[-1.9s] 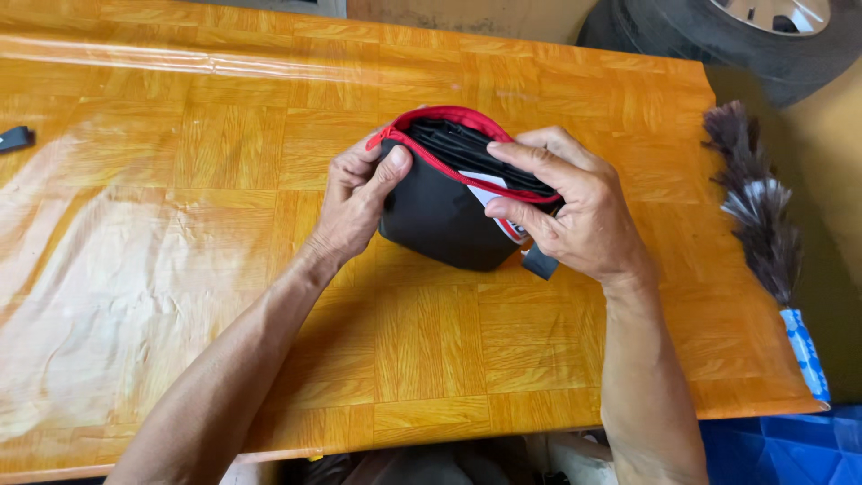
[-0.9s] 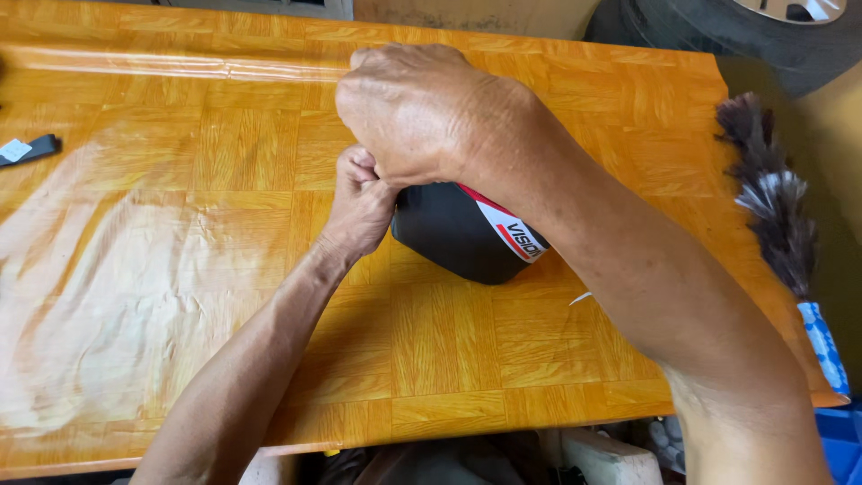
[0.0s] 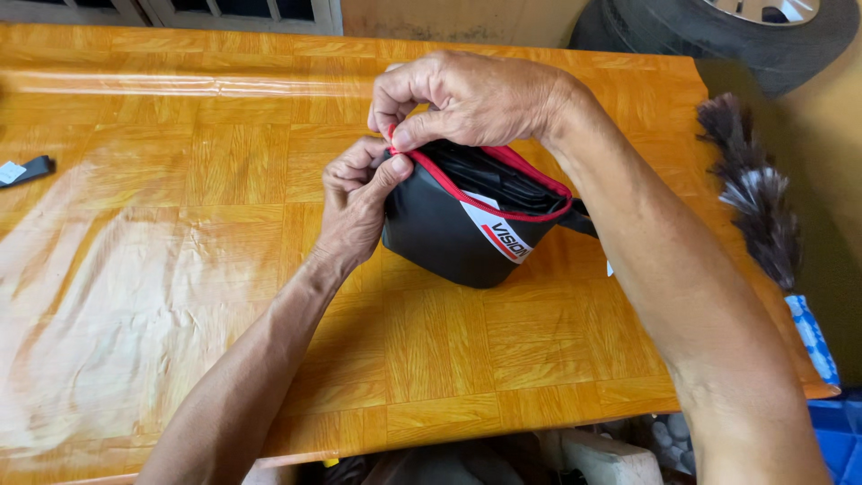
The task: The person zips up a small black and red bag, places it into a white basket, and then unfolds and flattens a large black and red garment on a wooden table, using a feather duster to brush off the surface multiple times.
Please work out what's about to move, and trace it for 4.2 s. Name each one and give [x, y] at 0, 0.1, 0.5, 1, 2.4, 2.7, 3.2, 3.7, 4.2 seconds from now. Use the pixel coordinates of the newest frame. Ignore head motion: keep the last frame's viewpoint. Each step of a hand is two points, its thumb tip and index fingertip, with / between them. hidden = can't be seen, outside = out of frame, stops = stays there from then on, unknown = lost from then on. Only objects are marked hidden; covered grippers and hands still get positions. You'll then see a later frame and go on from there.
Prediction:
small black zip bag with red trim: [465, 218] [464, 217] [465, 218] [461, 224] [430, 220] [428, 223] [426, 225] [434, 225] [444, 225]
left hand: [407, 167]/[408, 167] [404, 165]/[406, 167] [404, 161]/[413, 152] [398, 155]/[410, 159] [421, 193]/[384, 148] [424, 193]/[391, 164] [426, 197]/[394, 175] [426, 211]/[410, 159] [466, 226]/[436, 197]
right hand: [390, 153]/[394, 148] [397, 147]/[401, 146] [428, 150]/[424, 152] [435, 160]/[440, 165] [410, 161]/[385, 155] [410, 167]/[406, 162] [440, 157]/[462, 176] [470, 164]/[460, 173] [457, 238]/[464, 187]

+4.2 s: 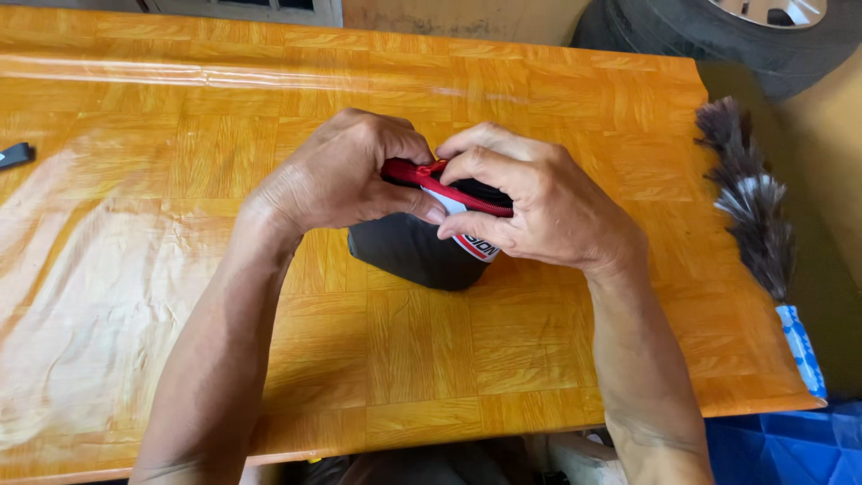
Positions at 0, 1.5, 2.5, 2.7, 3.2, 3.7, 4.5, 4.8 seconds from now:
small black zip bag with red trim: [424, 229] [419, 227] [376, 205] [376, 204] [380, 204] [403, 244] [415, 239] [414, 240]
left hand: [448, 230]/[418, 199] [448, 211]/[442, 181] [428, 156]/[403, 171] [429, 152]/[397, 170] [428, 143]/[401, 163] [419, 175]/[412, 176] [377, 153]/[373, 125] [398, 207]/[368, 170]
right hand: [435, 243]/[444, 191] [481, 149]/[466, 170] [500, 130]/[473, 142] [513, 130]/[475, 140] [506, 130]/[493, 143] [382, 200]/[389, 162] [368, 282]/[402, 158] [389, 250]/[404, 160]

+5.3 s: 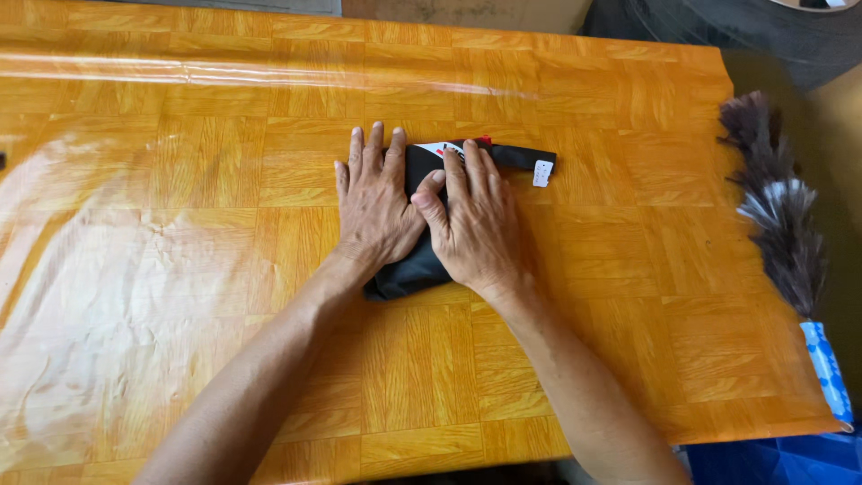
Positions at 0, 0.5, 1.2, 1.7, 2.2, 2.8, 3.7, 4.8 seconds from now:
small black zip bag with red trim: [420, 218] [441, 205] [405, 235] [439, 216] [439, 209] [427, 214] [424, 215] [437, 248]
left hand: [446, 185]/[404, 143] [408, 163]/[376, 139] [414, 200]/[406, 191] [409, 171]/[365, 152] [444, 216]/[437, 162] [443, 213]/[430, 161] [430, 207]/[398, 161] [419, 188]/[409, 192]
right hand: [420, 199]/[446, 155] [511, 145]/[514, 155] [413, 218]/[486, 148] [500, 161]/[561, 127] [427, 221]/[450, 137] [419, 195]/[447, 153] [411, 231]/[413, 172] [480, 168]/[468, 198]

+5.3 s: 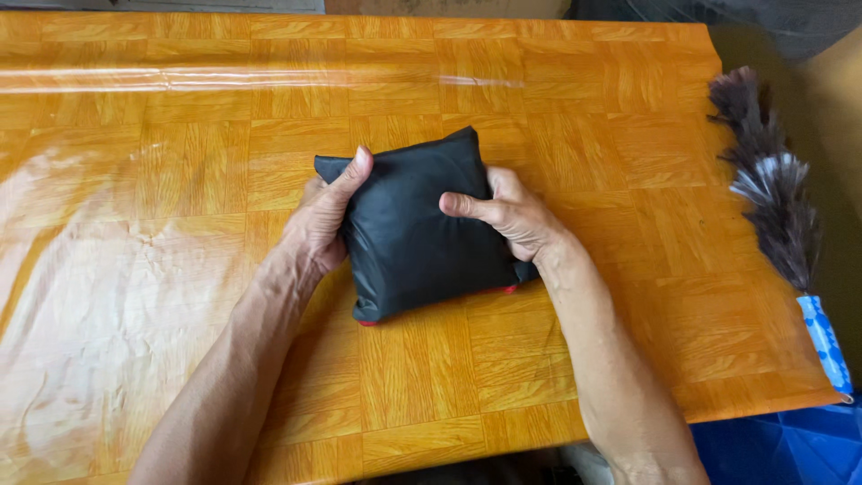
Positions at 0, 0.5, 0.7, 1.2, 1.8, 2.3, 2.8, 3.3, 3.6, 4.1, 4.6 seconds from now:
small black zip bag with red trim: [420, 224] [423, 210] [393, 251] [438, 217] [433, 213] [423, 188] [383, 201] [127, 320] outside outside outside
left hand: [380, 156]/[379, 175] [360, 147]/[401, 153] [388, 196]/[426, 188] [427, 180]/[416, 189] [408, 165]/[391, 178] [384, 141]/[378, 170] [383, 214]/[320, 188] [65, 370]/[2, 292] outside outside outside
right hand: [431, 202]/[436, 187] [479, 166]/[425, 164] [413, 216]/[413, 172] [475, 142]/[467, 185] [430, 188]/[460, 165] [439, 198]/[461, 129] [419, 197]/[436, 152] [193, 304]/[207, 240] outside outside outside

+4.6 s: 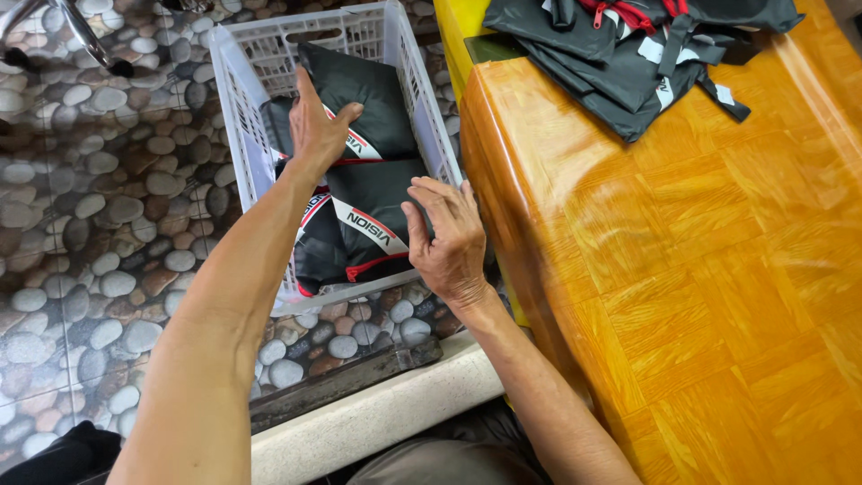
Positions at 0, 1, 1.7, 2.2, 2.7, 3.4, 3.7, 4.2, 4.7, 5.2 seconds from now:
small black zip bag with red trim: [357, 108] [390, 108] hidden hidden hidden hidden hidden hidden hidden hidden
left hand: [362, 111]/[297, 69] [420, 147]/[379, 92] outside outside outside outside outside unknown
right hand: [409, 211]/[410, 198] [542, 245]/[583, 211] outside outside outside outside outside outside outside outside

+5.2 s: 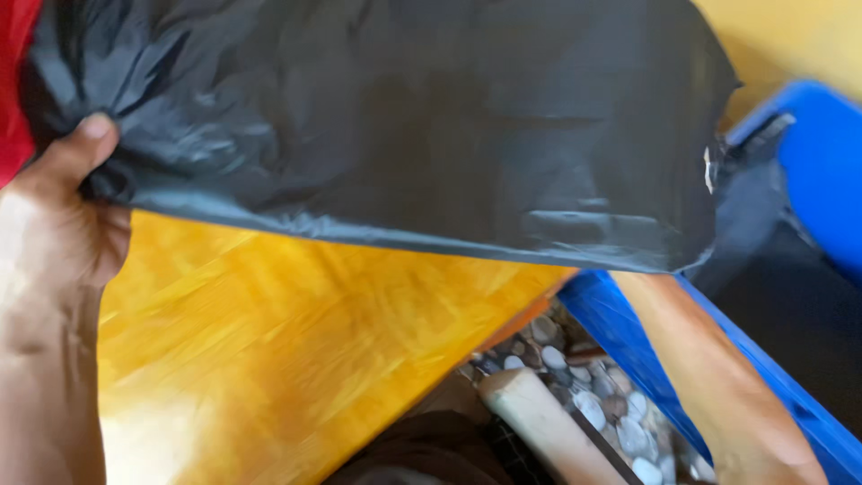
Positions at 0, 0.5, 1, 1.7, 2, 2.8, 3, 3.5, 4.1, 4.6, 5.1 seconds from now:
large black and red garment: [364, 135] [101, 306] [130, 339] [78, 320] [65, 317] [64, 330] [75, 325] [70, 321] [76, 324] [57, 332] [43, 337]
left hand: [112, 136]/[101, 96] outside outside unknown
right hand: [497, 247]/[509, 240] [355, 341]/[380, 322] [346, 343]/[367, 310] [320, 289]/[316, 215] [317, 287]/[318, 219] [172, 242]/[190, 184] [177, 242]/[194, 182] [169, 245]/[193, 186] [173, 244]/[193, 180] [228, 160]/[249, 121] [517, 189]/[527, 149]

